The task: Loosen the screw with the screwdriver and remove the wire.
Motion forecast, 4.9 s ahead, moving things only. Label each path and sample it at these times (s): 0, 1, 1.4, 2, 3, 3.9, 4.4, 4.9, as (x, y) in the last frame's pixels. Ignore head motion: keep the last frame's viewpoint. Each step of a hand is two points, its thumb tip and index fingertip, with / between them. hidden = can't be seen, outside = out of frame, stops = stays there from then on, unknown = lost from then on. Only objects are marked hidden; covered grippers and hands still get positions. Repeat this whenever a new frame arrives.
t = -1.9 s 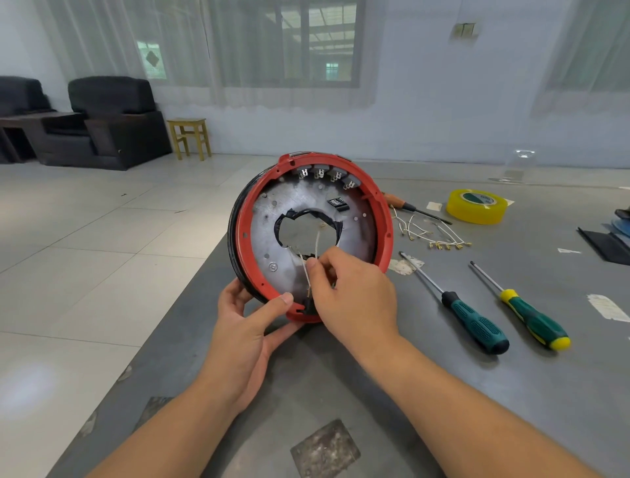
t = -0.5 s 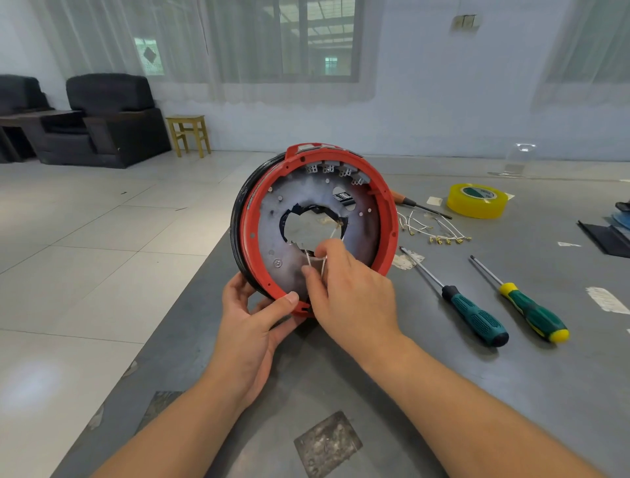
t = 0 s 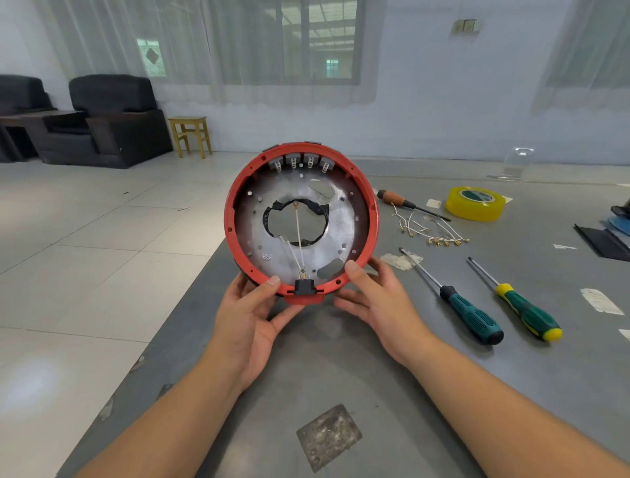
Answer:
round red and black appliance housing: (301, 223) (281, 202) (283, 203) (269, 194) (263, 193) (290, 200) stops
teal and black screwdriver: (458, 303) (458, 303) (452, 295) (407, 246) (368, 273) (371, 274) stops
longer white wire with ring terminal: (298, 237) (285, 222) (288, 223) (280, 213) (269, 213) (284, 223) stops
short white wire: (293, 254) (280, 236) (282, 236) (273, 226) (264, 227) (276, 232) stops
left hand: (282, 283)/(276, 268) (289, 262)/(260, 250) (290, 262)/(261, 251) (281, 248)/(246, 240) (270, 251)/(241, 238) (273, 258)/(254, 245) stops
right hand: (347, 262)/(357, 254) (357, 280)/(351, 267) (435, 286)/(437, 279) (404, 245)/(396, 240) (362, 287)/(368, 274) (377, 284)/(372, 270) (381, 283)/(375, 267) (385, 282)/(378, 264)

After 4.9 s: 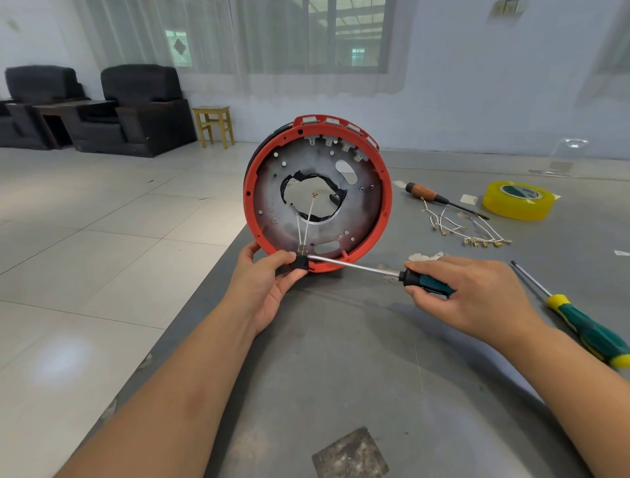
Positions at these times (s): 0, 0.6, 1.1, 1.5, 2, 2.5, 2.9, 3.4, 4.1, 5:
round red and black appliance housing: (317, 193) (290, 185) (294, 181) (310, 186) (306, 185) (317, 192) (304, 191) (292, 189) (300, 190) (289, 187)
teal and black screwdriver: (409, 278) (390, 286) (399, 272) (403, 271) (404, 271) (406, 274) (399, 278) (392, 285) (395, 272) (386, 291)
longer white wire with ring terminal: (309, 219) (285, 211) (286, 209) (298, 221) (296, 219) (305, 225) (290, 228) (282, 226) (289, 230) (281, 228)
short white wire: (298, 227) (281, 224) (284, 224) (290, 227) (288, 226) (296, 230) (286, 237) (279, 234) (286, 239) (277, 236)
left hand: (295, 258)/(273, 240) (287, 255)/(274, 246) (286, 255)/(286, 247) (289, 258)/(283, 240) (290, 258)/(283, 245) (294, 260)/(290, 243) (289, 264)/(288, 255) stops
right hand: (417, 287)/(410, 266) (393, 297)/(392, 279) (407, 280)/(401, 260) (411, 281)/(404, 261) (411, 282)/(405, 262) (411, 276)/(405, 261) (408, 286)/(401, 265) (399, 298)/(393, 276) (407, 279)/(398, 263) (391, 300)/(383, 283)

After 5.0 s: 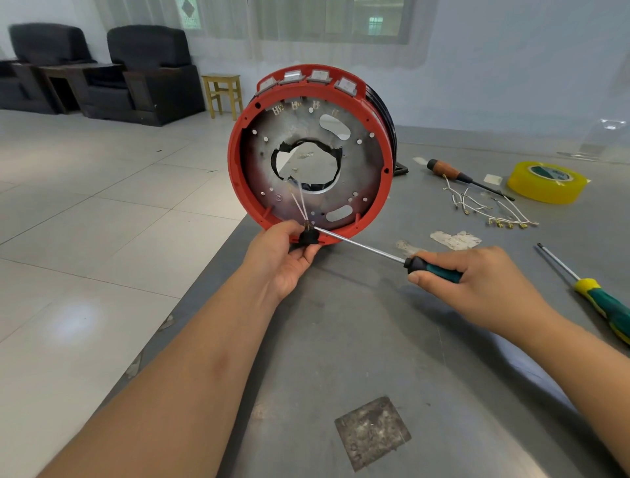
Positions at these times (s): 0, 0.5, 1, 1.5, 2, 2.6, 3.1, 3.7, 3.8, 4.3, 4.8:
round red and black appliance housing: (312, 155) (321, 157) (323, 160) (324, 159) (319, 159) (324, 159) (325, 159) (319, 158) stops
teal and black screwdriver: (414, 264) (426, 248) (428, 228) (427, 237) (422, 259) (429, 232) (427, 221) (425, 226) (426, 229) (423, 255) (423, 263)
longer white wire with ring terminal: (301, 197) (309, 199) (310, 198) (309, 198) (306, 197) (310, 198) (311, 198) (305, 196) (305, 194) (304, 193) (283, 223)
right hand: (416, 275)/(407, 257) (435, 256)/(426, 240) (434, 234)/(420, 223) (433, 244)/(418, 233) (421, 270)/(414, 260) (437, 238)/(421, 228) (433, 226)/(420, 216) (428, 232)/(416, 222) (429, 236)/(416, 226) (423, 265)/(418, 251) (423, 271)/(417, 257)

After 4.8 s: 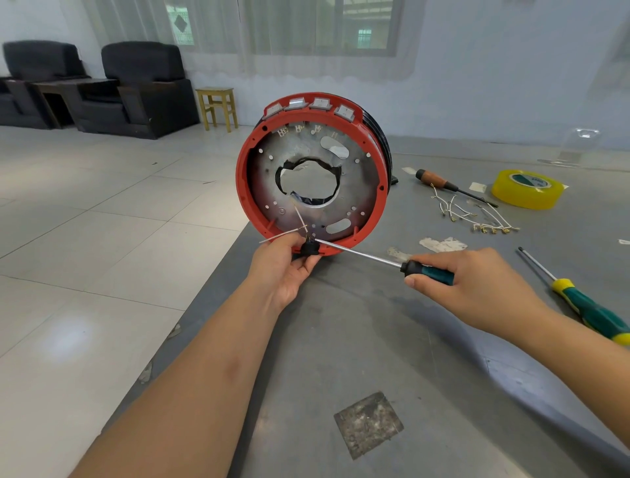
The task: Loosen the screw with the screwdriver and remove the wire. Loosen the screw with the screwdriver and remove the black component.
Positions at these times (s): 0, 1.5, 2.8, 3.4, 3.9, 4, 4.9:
round red and black appliance housing: (313, 173) (330, 173) (327, 169) (318, 167) (312, 164) (314, 166) (297, 174)
teal and black screwdriver: (411, 268) (450, 288) stops
longer white wire with ring terminal: (282, 235) (283, 233) (432, 199) (417, 200) (425, 202) stops
short white wire: (300, 219) hidden (314, 212) (310, 205) (308, 204) (312, 209) (298, 217)
left hand: (306, 242)/(304, 233) (312, 243)/(312, 229) (316, 233)/(312, 226) (311, 226)/(304, 222) (313, 225)/(301, 222) (315, 230)/(306, 225) (304, 243)/(302, 236)
right hand: (411, 276)/(405, 262) (315, 233)/(301, 218) (447, 211)/(445, 212) (432, 208)/(429, 208) (359, 213)/(354, 207) (348, 221)/(352, 208) (374, 274)/(368, 247)

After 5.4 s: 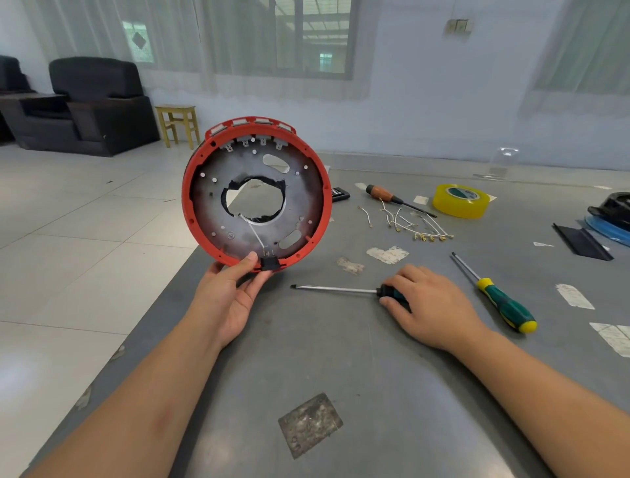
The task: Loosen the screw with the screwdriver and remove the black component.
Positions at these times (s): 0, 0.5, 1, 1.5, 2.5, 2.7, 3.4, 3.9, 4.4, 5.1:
round red and black appliance housing: (257, 194) (269, 200) (287, 204) (295, 206) (302, 208) (292, 204) (295, 206) (295, 204) (294, 205) (286, 200)
teal and black screwdriver: (387, 293) (379, 275) (374, 260) (369, 232) (366, 230) (366, 233) (356, 220) (357, 222) (357, 228) (354, 252)
short white wire: (255, 234) (263, 238) (273, 241) (276, 242) (281, 241) (274, 239) (277, 240) (276, 240) (274, 241) (262, 247)
left hand: (256, 257)/(250, 251) (260, 264)/(255, 252) (269, 268)/(265, 255) (269, 264)/(264, 248) (274, 268)/(268, 250) (270, 267)/(265, 250) (270, 263)/(267, 250) (270, 264)/(267, 252) (269, 266)/(267, 254) (271, 270)/(267, 260)
right hand: (382, 297)/(383, 286) (379, 280)/(378, 270) (378, 262)/(370, 251) (370, 231)/(364, 227) (366, 229)/(360, 216) (367, 232)/(365, 225) (358, 216)/(351, 211) (360, 218)/(351, 213) (362, 228)/(344, 217) (360, 249)/(357, 246)

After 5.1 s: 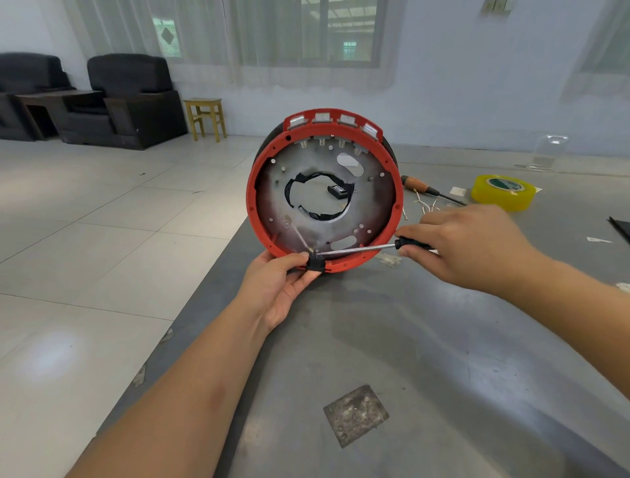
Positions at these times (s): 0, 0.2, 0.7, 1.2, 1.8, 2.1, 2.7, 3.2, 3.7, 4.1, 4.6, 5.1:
round red and black appliance housing: (325, 190) (329, 192) (325, 192) (319, 191) (332, 189) (333, 187) (342, 195) (334, 193) (317, 190) (334, 195) (342, 193) (344, 193)
teal and black screwdriver: (404, 242) (398, 249) (433, 245) (445, 290) (377, 282) stops
short white wire: (300, 238) (291, 247) hidden hidden (301, 252) (297, 252) hidden hidden hidden hidden hidden hidden
left hand: (308, 260)/(305, 250) (308, 259)/(306, 248) (305, 248)/(289, 237) (296, 244)/(284, 236) (302, 251)/(303, 242) (306, 259)/(305, 237) (302, 264)/(309, 241) (300, 263)/(311, 240) (294, 263)/(307, 237) (289, 235)/(308, 231) (286, 224)/(295, 225) (287, 224)/(297, 224)
right hand: (406, 240)/(401, 237) (402, 253)/(400, 249) (431, 252)/(423, 234) (433, 300)/(435, 289) (384, 268)/(375, 264) (319, 248)/(298, 245) (302, 247)/(292, 246) (298, 246)/(297, 247) (298, 250)/(294, 249) (299, 248)/(300, 256) (303, 248)/(304, 252) (307, 253)/(312, 257)

